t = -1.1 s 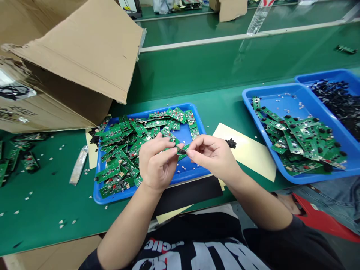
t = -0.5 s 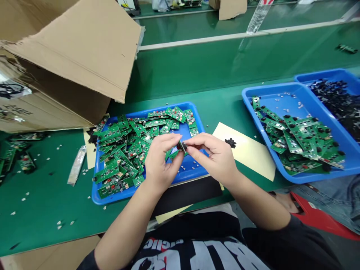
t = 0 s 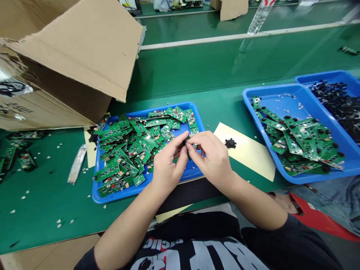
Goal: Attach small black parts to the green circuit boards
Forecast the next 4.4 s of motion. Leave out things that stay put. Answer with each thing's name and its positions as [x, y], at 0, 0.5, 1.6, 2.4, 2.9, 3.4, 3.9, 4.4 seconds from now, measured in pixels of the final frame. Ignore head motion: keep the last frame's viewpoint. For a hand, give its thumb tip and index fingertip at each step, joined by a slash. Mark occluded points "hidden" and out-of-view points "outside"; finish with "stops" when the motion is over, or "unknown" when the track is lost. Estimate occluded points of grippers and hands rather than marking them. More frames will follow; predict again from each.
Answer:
green circuit board: [187, 149] [189, 150] [228, 125] [322, 136] hidden hidden hidden hidden
left hand: [186, 149]/[189, 133] [186, 147]/[187, 135] [181, 145]/[182, 135] [188, 144]/[186, 130] [185, 145]/[187, 135] [183, 144]/[185, 134] [184, 145]/[188, 139] [142, 208]/[140, 205]
right hand: [190, 145]/[187, 148] [191, 144]/[190, 143] [207, 126]/[208, 127] [313, 137]/[323, 129] [234, 138]/[230, 139] [232, 140]/[228, 142] [229, 139]/[232, 140] [238, 142]/[237, 146]

